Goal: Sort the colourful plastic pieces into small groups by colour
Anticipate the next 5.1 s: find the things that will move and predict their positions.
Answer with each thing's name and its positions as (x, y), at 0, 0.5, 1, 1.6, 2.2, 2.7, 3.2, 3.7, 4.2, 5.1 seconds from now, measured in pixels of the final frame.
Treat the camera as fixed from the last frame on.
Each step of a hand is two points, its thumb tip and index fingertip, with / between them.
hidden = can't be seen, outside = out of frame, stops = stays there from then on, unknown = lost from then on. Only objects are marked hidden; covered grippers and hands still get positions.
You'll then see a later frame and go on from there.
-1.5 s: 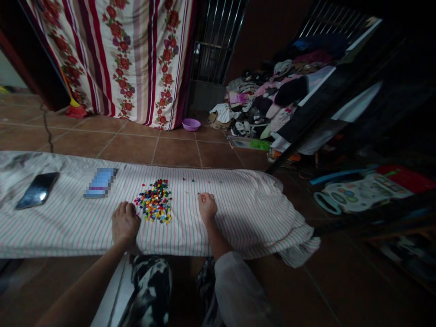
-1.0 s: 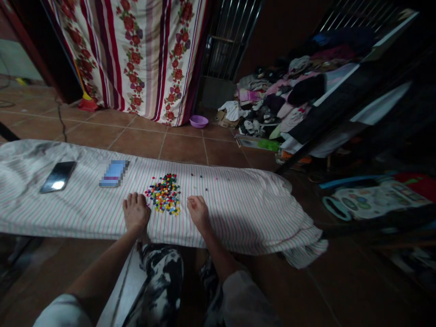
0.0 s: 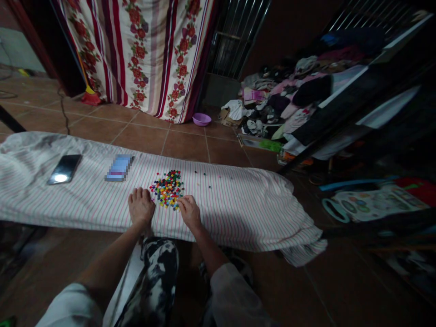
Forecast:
white plastic piece: hidden hidden hidden hidden hidden hidden (179, 196) (210, 191) (221, 187) (221, 189)
right hand: (179, 203)/(176, 201) (178, 205)/(174, 201) (176, 203)/(172, 201) (181, 200)/(176, 198) (184, 203)/(175, 200) (180, 202)/(174, 201) (182, 199)/(179, 196) (209, 193)/(208, 191) (222, 188)/(221, 186) (223, 190)/(223, 187)

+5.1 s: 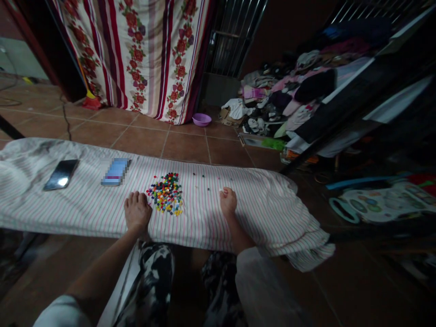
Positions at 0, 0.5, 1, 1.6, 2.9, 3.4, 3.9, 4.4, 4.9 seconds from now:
red plastic piece: hidden hidden hidden (176, 187) (233, 194) stops
right hand: (222, 192)/(222, 189) (193, 191)/(190, 189) (178, 192)/(174, 193) (177, 192)/(176, 191) (234, 194)/(232, 192) (236, 192)/(233, 190) (235, 194)/(233, 191) (230, 202)/(231, 193) (225, 206)/(224, 200)

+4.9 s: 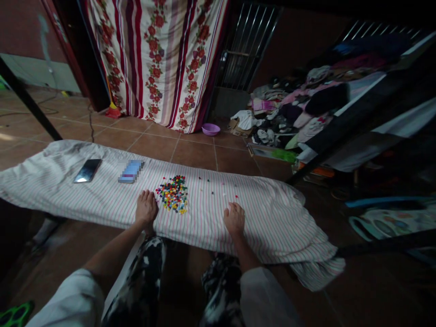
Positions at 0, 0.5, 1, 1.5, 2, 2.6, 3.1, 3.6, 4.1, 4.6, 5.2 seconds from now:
dark blue plastic piece: hidden hidden hidden hidden hidden hidden hidden hidden (179, 193) (232, 201) (244, 200)
left hand: (153, 201)/(154, 195) (162, 209)/(155, 199) (154, 195)/(155, 195) stops
right hand: (228, 210)/(228, 204) (228, 209)/(228, 203) (228, 209)/(228, 204) (203, 198)/(200, 196) (166, 197)/(164, 198) (166, 196)/(163, 196) (161, 195)/(160, 196) (160, 194)/(160, 193) (179, 196)/(179, 194) (232, 202)/(232, 202) (245, 201)/(244, 201)

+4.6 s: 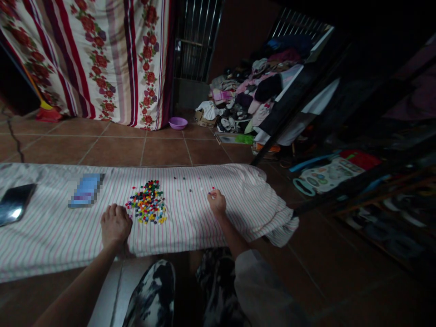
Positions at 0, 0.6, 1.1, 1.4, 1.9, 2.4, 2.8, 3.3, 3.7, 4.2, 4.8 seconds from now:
dark blue plastic piece: (210, 193) (220, 189) (194, 203) (180, 204) (180, 206) (180, 212) stops
left hand: (125, 212)/(124, 211) (126, 212)/(125, 212) (125, 213)/(125, 211) (125, 213)/(124, 211) (125, 213)/(124, 210) (124, 213)/(124, 209) (124, 214)/(124, 210) (123, 218)/(123, 211) (134, 234)/(124, 222) (139, 244)/(132, 234) (140, 241)/(131, 237)
right hand: (210, 195)/(210, 194) (221, 190)/(220, 190) (196, 202)/(195, 204) (181, 205)/(181, 207) (181, 206)/(182, 206) (179, 214)/(180, 214) (182, 214)/(181, 214) (187, 212)/(184, 208) (194, 223)/(190, 217) (189, 238)/(185, 234) (169, 222)/(164, 215)

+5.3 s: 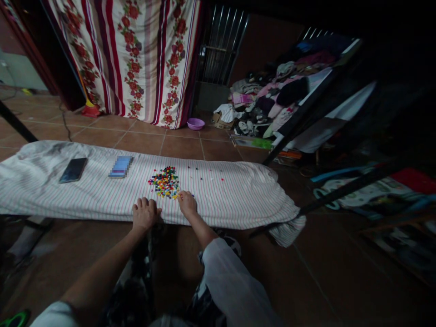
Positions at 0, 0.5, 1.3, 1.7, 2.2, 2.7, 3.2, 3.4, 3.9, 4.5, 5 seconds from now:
yellow plastic piece: (178, 195) (208, 191) (209, 194) stops
left hand: (159, 208)/(152, 206) (161, 207)/(149, 200) (159, 209)/(150, 197) (160, 209)/(150, 197) (161, 205)/(149, 196) (164, 201)/(151, 189) (163, 195)/(153, 181) (162, 194)/(153, 181) stops
right hand: (179, 197)/(178, 196) (210, 194)/(207, 192) (211, 196)/(207, 194) (212, 199)/(208, 194) (175, 204)/(173, 194) (175, 200)/(175, 190) (175, 202)/(175, 191) (175, 201)/(177, 190) (170, 195)/(168, 186) (175, 181)/(170, 178) (171, 179)/(169, 178)

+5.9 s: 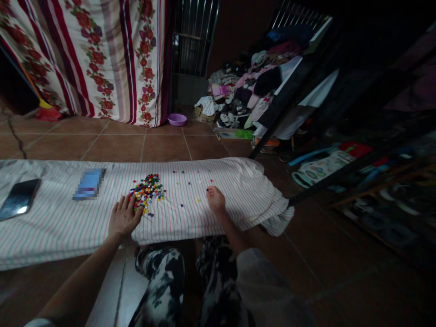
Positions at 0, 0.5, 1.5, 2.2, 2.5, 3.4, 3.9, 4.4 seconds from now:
black plastic piece: (208, 190) (212, 198) stops
orange plastic piece: hidden hidden hidden hidden hidden (162, 191) (224, 194) (227, 198)
right hand: (209, 192)/(206, 190) (214, 201)/(210, 198) (218, 197)/(214, 195) (160, 194)/(156, 191) (156, 196)/(154, 195) (162, 193)/(161, 191) (223, 194)/(221, 193) (226, 197)/(223, 196)

